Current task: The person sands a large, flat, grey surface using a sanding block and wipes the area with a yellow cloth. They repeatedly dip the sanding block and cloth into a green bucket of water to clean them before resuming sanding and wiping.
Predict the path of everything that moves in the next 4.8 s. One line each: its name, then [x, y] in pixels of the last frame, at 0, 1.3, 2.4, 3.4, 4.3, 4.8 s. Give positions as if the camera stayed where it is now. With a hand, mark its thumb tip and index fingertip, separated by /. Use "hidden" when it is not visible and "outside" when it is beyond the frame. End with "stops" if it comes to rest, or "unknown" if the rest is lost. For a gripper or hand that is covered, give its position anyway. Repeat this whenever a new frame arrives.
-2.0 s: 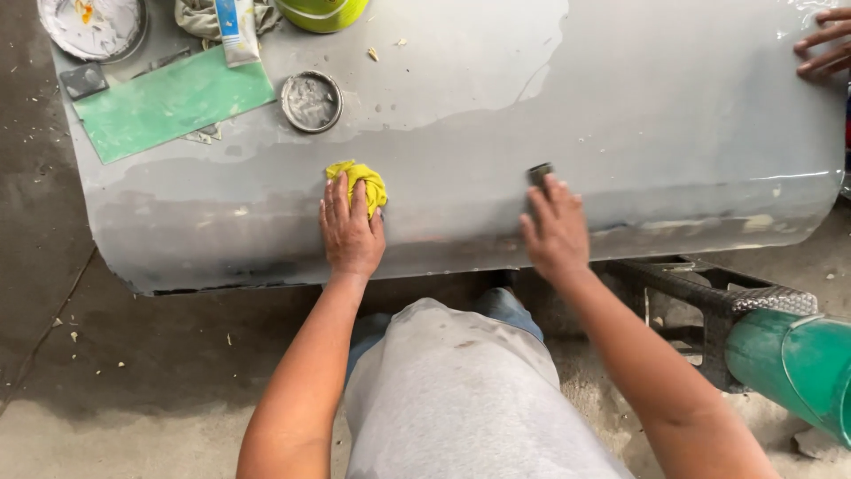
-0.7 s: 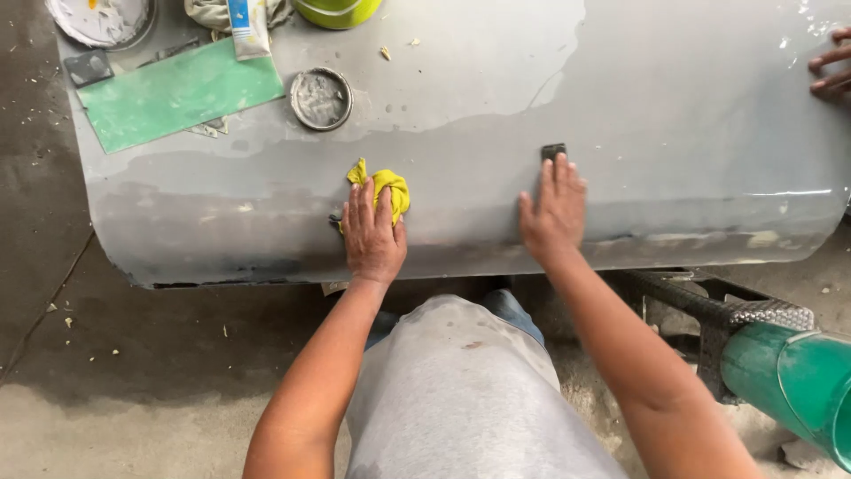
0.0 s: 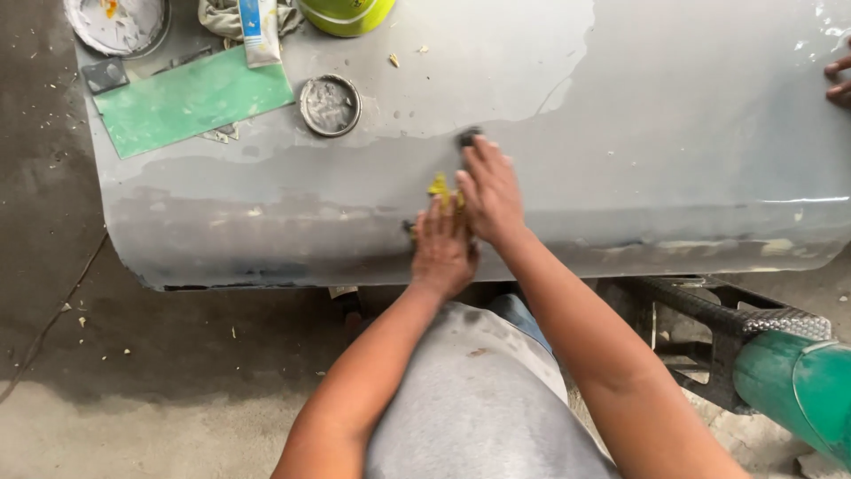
yellow cloth: [440, 208] [529, 154] [513, 162] [471, 167] [490, 161] [489, 161]
black sanding block: [471, 141] [356, 191] [271, 191] [327, 182] [243, 202] [267, 193]
left hand: [476, 241]/[464, 200] [417, 236]/[396, 190] [335, 207]/[294, 177] [369, 232]/[346, 183] [310, 214]/[263, 186] [318, 218]/[287, 183]
right hand: [463, 176]/[473, 149] [495, 190]/[499, 154] [484, 199]/[490, 161] [456, 200]/[479, 155] [470, 191]/[490, 156] [469, 191]/[489, 156]

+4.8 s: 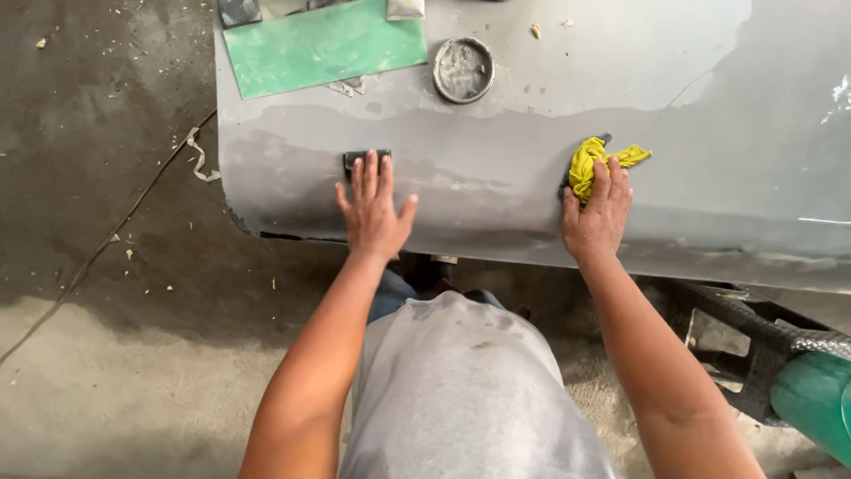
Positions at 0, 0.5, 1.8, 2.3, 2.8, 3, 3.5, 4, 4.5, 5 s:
yellow cloth: [597, 166] [596, 164] [565, 159] [570, 156] [521, 162] [485, 168] [491, 169] [465, 171] [462, 172] [393, 159]
black sanding block: [367, 164] [384, 150] [455, 166] [405, 153] [326, 159] [346, 172] [301, 184] [298, 178] [292, 168] [249, 178]
left hand: [413, 198]/[388, 157] [420, 188]/[403, 146] [476, 214]/[459, 164] [456, 201]/[429, 151] [385, 199]/[348, 154] [380, 223]/[367, 176] [336, 226]/[316, 182] [336, 219]/[313, 175] [331, 207]/[311, 165] [296, 204]/[268, 168]
right hand: [567, 193]/[599, 161] [568, 193]/[597, 158] [553, 191]/[566, 157] [552, 181]/[572, 150] [503, 188]/[520, 155] [471, 195]/[483, 163] [475, 197]/[491, 163] [450, 198]/[462, 165] [446, 199]/[459, 166] [385, 190]/[384, 153]

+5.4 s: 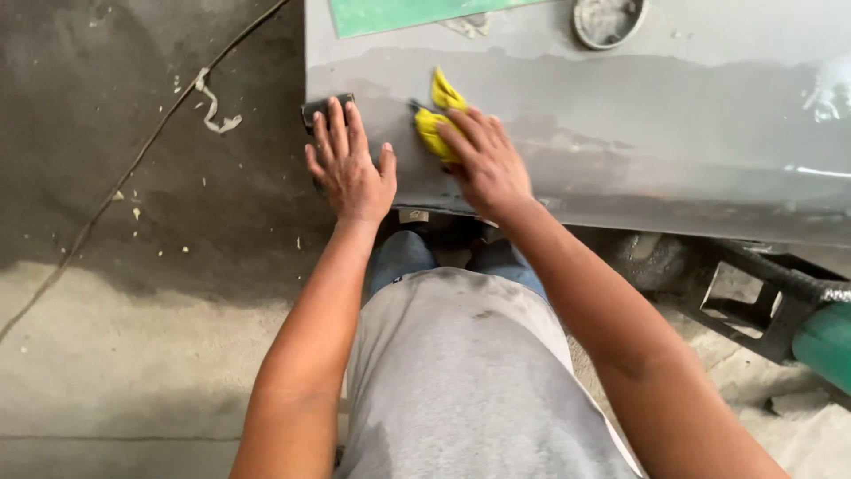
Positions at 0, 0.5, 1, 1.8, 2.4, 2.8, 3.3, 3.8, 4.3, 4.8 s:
yellow cloth: [440, 124] [686, 130] [686, 125] [626, 102] [623, 101] [626, 104] [622, 106] [621, 105] [631, 105] [638, 115]
black sanding block: [328, 112] [360, 110] [410, 91] [503, 112] [491, 116] [395, 85] [327, 84] [309, 79] [341, 83] [469, 97]
left hand: [392, 150]/[355, 105] [412, 148]/[384, 105] [453, 139]/[433, 87] [522, 161]/[504, 107] [517, 170]/[501, 112] [459, 115]/[415, 74] [397, 100]/[344, 70] [379, 99]/[332, 65] [406, 115]/[377, 75] [500, 153]/[491, 103]
right hand: [454, 170]/[441, 124] [656, 157]/[694, 126] [654, 148]/[693, 116] [601, 132]/[629, 94] [599, 133]/[627, 94] [600, 135]/[628, 97] [597, 138]/[623, 98] [596, 136]/[622, 97] [604, 137]/[630, 99] [610, 148]/[634, 107]

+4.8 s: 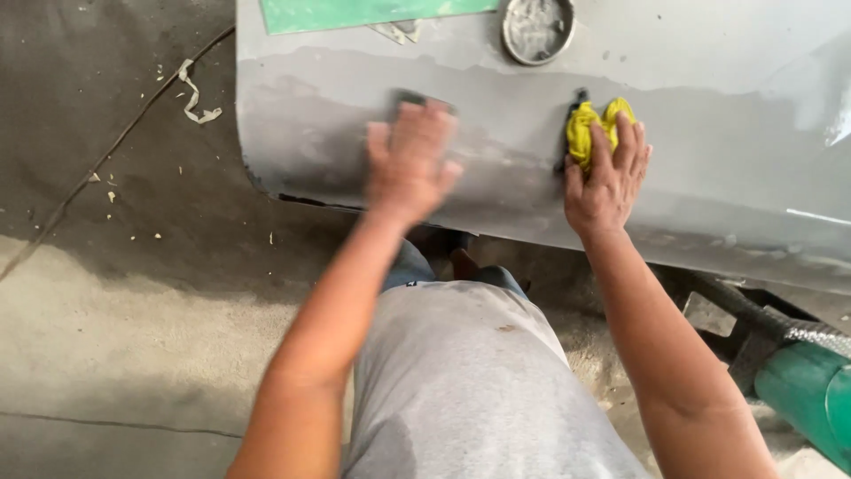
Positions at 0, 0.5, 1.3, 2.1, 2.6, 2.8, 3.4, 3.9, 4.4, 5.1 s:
yellow cloth: [594, 130] [641, 142] [550, 188] [462, 179] [504, 168] [566, 175] [348, 137] [607, 193] stops
black sanding block: [422, 106] [526, 149] [369, 125] [244, 177] [229, 158] [227, 151] [236, 164] [449, 189] [364, 174] [445, 187]
left hand: [455, 165]/[444, 113] [538, 215]/[545, 160] [417, 170]/[386, 120] [293, 189]/[244, 166] [288, 184]/[241, 150] [287, 179]/[237, 146] [297, 192]/[250, 161] [465, 238]/[460, 203] [409, 219]/[381, 180] [471, 237]/[460, 197]
right hand: [568, 164]/[590, 123] [617, 175]/[646, 141] [539, 226]/[557, 190] [449, 219]/[449, 175] [495, 197]/[511, 162] [546, 193]/[571, 170] [376, 175]/[345, 137] [580, 201]/[614, 198] [573, 200]/[611, 195] [571, 202]/[609, 196]

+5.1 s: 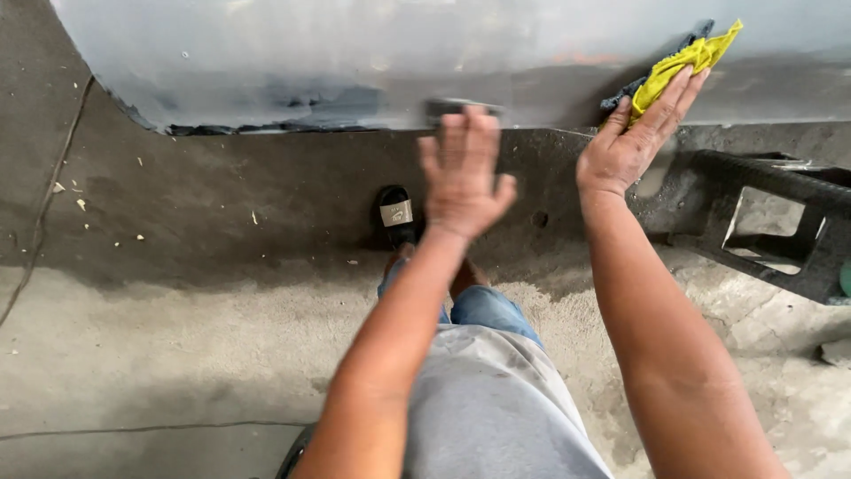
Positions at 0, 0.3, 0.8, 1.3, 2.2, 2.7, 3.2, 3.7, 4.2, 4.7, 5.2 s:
yellow cloth: [677, 71] [673, 72] [679, 76] [653, 93] [490, 79] [495, 74] [471, 76] [466, 76] [461, 78] [436, 72] [434, 73]
black sanding block: [464, 113] [380, 115] [532, 113] [439, 104] [227, 95] [283, 111] [307, 101] [252, 116] [285, 128] [231, 128] [228, 133]
left hand: [507, 174]/[488, 118] [424, 169]/[402, 121] [538, 183]/[540, 120] [495, 154]/[470, 96] [299, 114]/[222, 86] [345, 149]/[288, 109] [352, 140]/[325, 105] [266, 109]/[237, 126] [300, 115]/[290, 123] [263, 109]/[258, 121] [238, 111]/[238, 123]
right hand: [630, 101]/[688, 75] [627, 100]/[682, 79] [634, 102]/[689, 82] [605, 117]/[661, 95] [492, 129]/[479, 84] [493, 127]/[485, 75] [466, 128]/[459, 76] [459, 125]/[450, 75] [457, 125]/[444, 76] [437, 126]/[418, 77] [436, 124]/[418, 77]

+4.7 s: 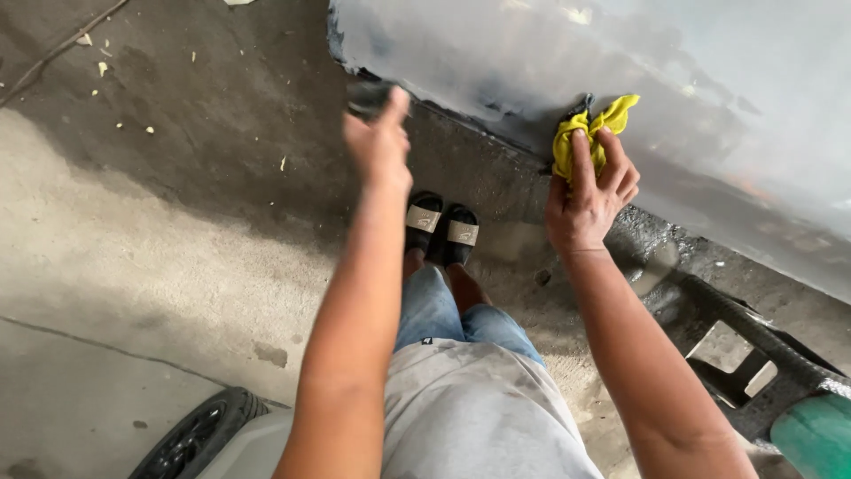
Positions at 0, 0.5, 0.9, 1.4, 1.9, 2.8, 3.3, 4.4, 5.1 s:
yellow cloth: [588, 137] [586, 138] [586, 134] [583, 135] [559, 127] [472, 54] [455, 22] stops
black sanding block: [374, 98] [363, 100] [375, 106] [377, 109] [370, 114] [346, 125] [358, 124] [318, 97] [324, 108]
left hand: [416, 97]/[395, 101] [387, 87]/[372, 94] [403, 98]/[384, 102] [399, 97]/[382, 103] [395, 99]/[373, 101] [370, 113]/[343, 117] [378, 114]/[359, 117] [346, 92]/[321, 95] [353, 107]/[334, 104]
right hand: [559, 178]/[574, 135] [559, 176]/[575, 135] [559, 172]/[573, 134] [559, 174]/[573, 134] [546, 162]/[554, 125] [482, 107]/[466, 54] [472, 74]/[457, 17] stops

